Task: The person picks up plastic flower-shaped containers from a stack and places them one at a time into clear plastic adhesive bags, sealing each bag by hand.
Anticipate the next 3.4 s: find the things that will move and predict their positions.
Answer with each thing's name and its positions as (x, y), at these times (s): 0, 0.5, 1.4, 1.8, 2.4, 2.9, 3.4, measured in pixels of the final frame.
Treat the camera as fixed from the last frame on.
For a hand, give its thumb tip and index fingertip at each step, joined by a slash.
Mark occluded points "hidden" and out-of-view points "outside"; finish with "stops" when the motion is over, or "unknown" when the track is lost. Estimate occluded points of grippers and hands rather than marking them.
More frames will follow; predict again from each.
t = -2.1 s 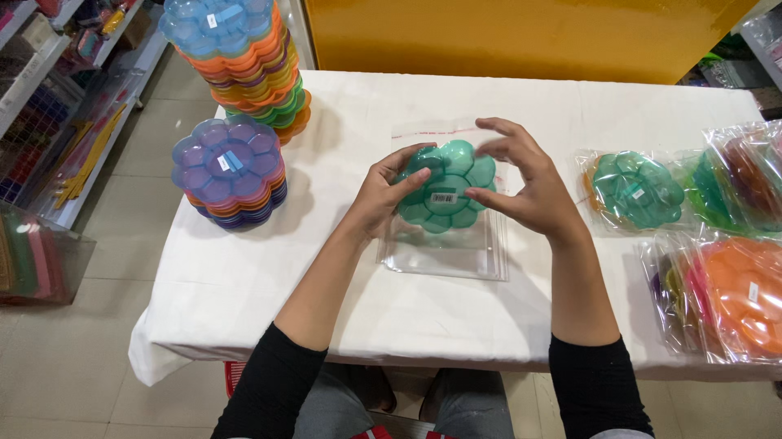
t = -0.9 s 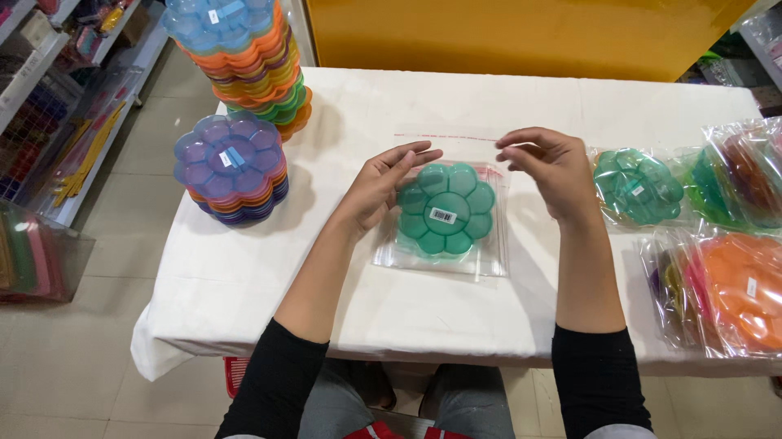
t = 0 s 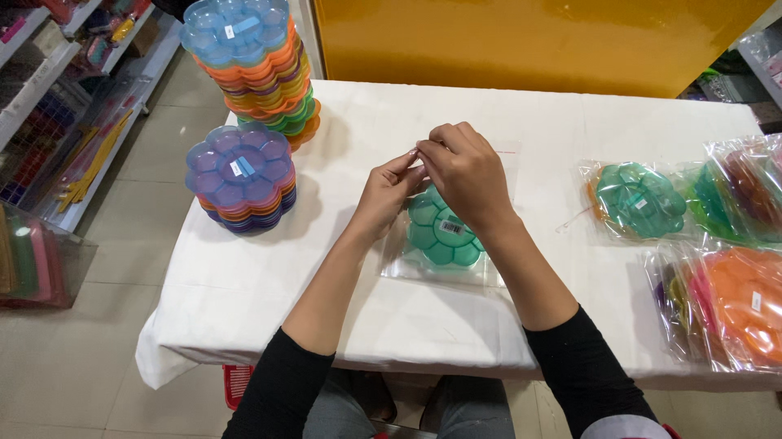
clear adhesive plastic bag: (445, 219) (444, 221) (448, 220) (454, 221) (451, 227) (444, 239) (443, 242)
left hand: (426, 169)/(424, 145) (428, 171)/(430, 145) (422, 170)/(426, 144) (425, 172)/(430, 148) (419, 188)/(422, 172) (412, 197)/(411, 186) (409, 195)/(402, 195)
right hand: (424, 150)/(424, 150) (425, 144)/(427, 147) (535, 219)/(528, 203) (509, 190)/(505, 186) (510, 195)/(506, 181) (513, 207)/(511, 207) (519, 209)/(514, 217)

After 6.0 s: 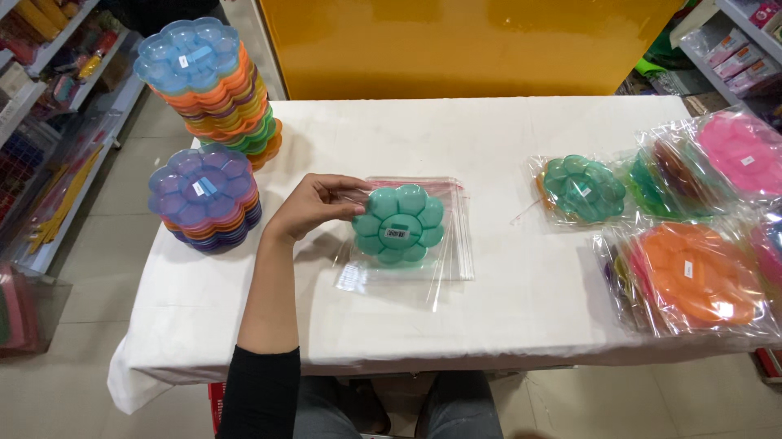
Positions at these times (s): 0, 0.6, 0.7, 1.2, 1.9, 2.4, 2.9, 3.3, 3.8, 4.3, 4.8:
green flower-shaped container: (397, 224) (467, 205) (475, 188) (578, 180) stops
clear adhesive plastic bag: (395, 241) (465, 206) (472, 188) (573, 186) stops
clear adhesive plastic bag: hidden hidden hidden (412, 255) (412, 255) (412, 255) (415, 258) (419, 255) (414, 258) (404, 241) (393, 242)
left hand: (365, 212)/(371, 185) (446, 245)/(463, 252) (446, 239)/(463, 238) (389, 203)/(404, 198) (385, 202)/(394, 200) (385, 219)/(363, 183) (387, 233)/(373, 214) (380, 228)/(377, 215) (407, 224)/(408, 190) (387, 222)/(388, 197) (386, 218)/(386, 194)
right hand: outside/(505, 435) (491, 233)/(494, 235) (503, 223)/(504, 222) (601, 199)/(585, 207) (552, 202)/(555, 193) (463, 231)/(483, 226) (459, 233)/(468, 232) (468, 220)/(466, 218) (462, 211)/(461, 204) (248, 222)/(230, 206) (216, 223)/(211, 221)

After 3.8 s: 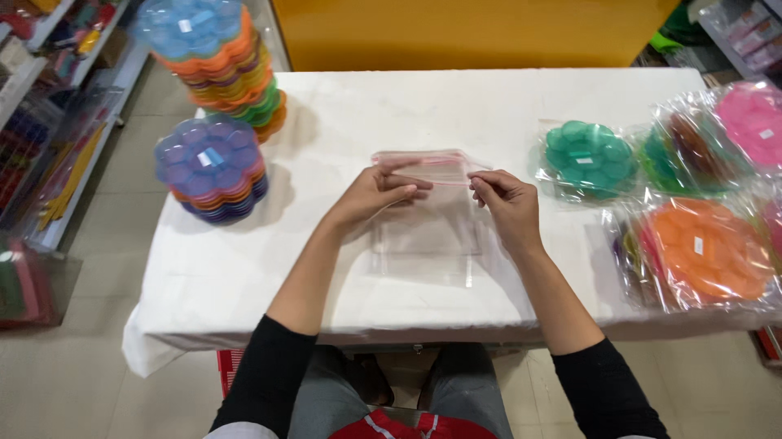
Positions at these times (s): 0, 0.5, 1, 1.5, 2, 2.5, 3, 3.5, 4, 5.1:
blue flower-shaped container: (207, 155) (207, 155) (210, 160) (350, 87) (437, 145) (426, 157) (417, 167) (418, 179) (416, 197) (420, 207)
clear adhesive plastic bag: (424, 228) (414, 213) (403, 213) (397, 215) (413, 226) (414, 216) (414, 212) stops
left hand: (417, 194)/(419, 161) (397, 194)/(397, 170) (396, 190)/(396, 166) (393, 191)/(397, 167) (404, 197)/(401, 173) (407, 193)/(402, 182) (397, 175)/(400, 153) (401, 171)/(402, 151) (398, 169)/(406, 148) (386, 159)/(398, 141)
right hand: (473, 182)/(472, 175) (259, 190)/(241, 173) (227, 191)/(223, 188) (399, 117)/(390, 107) (477, 150)/(478, 139) (458, 159)/(459, 119) (452, 158)/(454, 128) (440, 183)/(437, 135) (432, 186)/(427, 150) (453, 162)/(446, 150)

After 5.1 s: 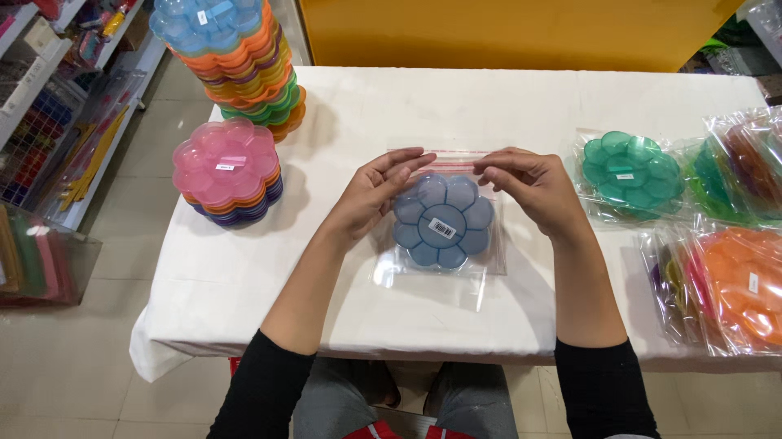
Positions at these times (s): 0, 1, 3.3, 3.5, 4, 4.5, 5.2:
right hand: (482, 177)/(476, 163) (506, 140)/(510, 133) (502, 399)/(505, 400) (554, 274)/(544, 265) (515, 170)/(514, 160) (504, 183)/(502, 172) (505, 182)/(502, 171)

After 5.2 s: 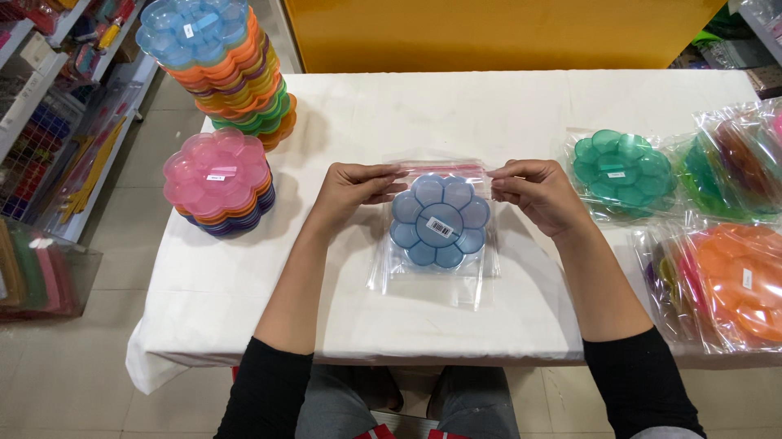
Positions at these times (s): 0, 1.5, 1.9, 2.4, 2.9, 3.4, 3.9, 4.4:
blue flower-shaped container: (440, 221) (439, 231) (439, 231) (443, 228) (442, 224) (461, 196) (630, 151) (629, 163)
clear adhesive plastic bag: (434, 233) (432, 245) (431, 246) (436, 243) (437, 241) (455, 202) (622, 161) (623, 170)
left hand: (394, 181)/(400, 165) (386, 193)/(388, 196) (378, 192)/(379, 197) (403, 200)/(375, 171) (401, 201)/(375, 168) (384, 171)/(386, 148) (409, 201)/(414, 187) (404, 203)/(392, 179)
right hand: (496, 185)/(493, 173) (507, 199)/(499, 207) (501, 199)/(497, 210) (503, 194)/(502, 209) (487, 201)/(481, 190) (508, 203)/(508, 193) (620, 177)/(624, 179) (620, 196)/(619, 181)

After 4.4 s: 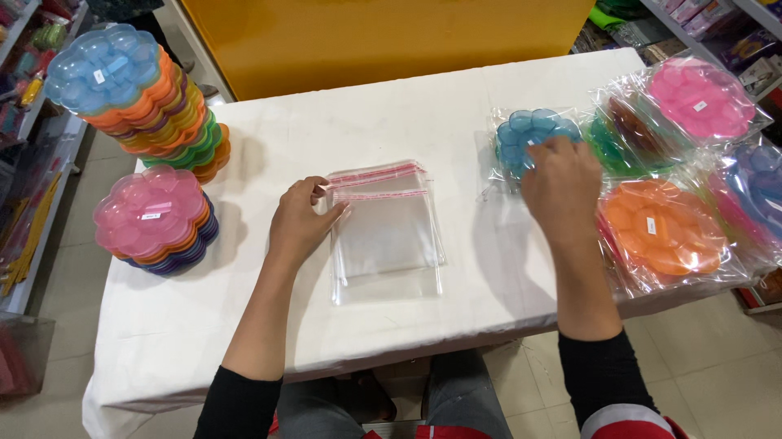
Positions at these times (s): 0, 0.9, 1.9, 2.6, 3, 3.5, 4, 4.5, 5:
pink flower-shaped container: (149, 211) (149, 211) (149, 211) (132, 203) (343, 139) (374, 143) (368, 165) (365, 182) (364, 196)
clear adhesive plastic bag: (386, 245) (373, 240) (376, 242) (376, 238) (372, 242) (374, 239) (372, 235) (368, 232) (366, 231)
left hand: (341, 209)/(327, 189) (322, 187)/(320, 181) (343, 209)/(326, 178) (350, 211)/(334, 179) (351, 204)/(340, 175) (357, 210)/(349, 178) (362, 205)/(353, 179) (344, 192)/(340, 164) (342, 190)/(338, 162)
right hand: (535, 172)/(531, 158) (400, 208)/(410, 176) (269, 227)/(255, 212) (155, 212)/(142, 205) (388, 148)/(391, 129) (405, 137)/(409, 124) (389, 154)/(389, 121) (382, 181)/(378, 133) (380, 188)/(372, 153)

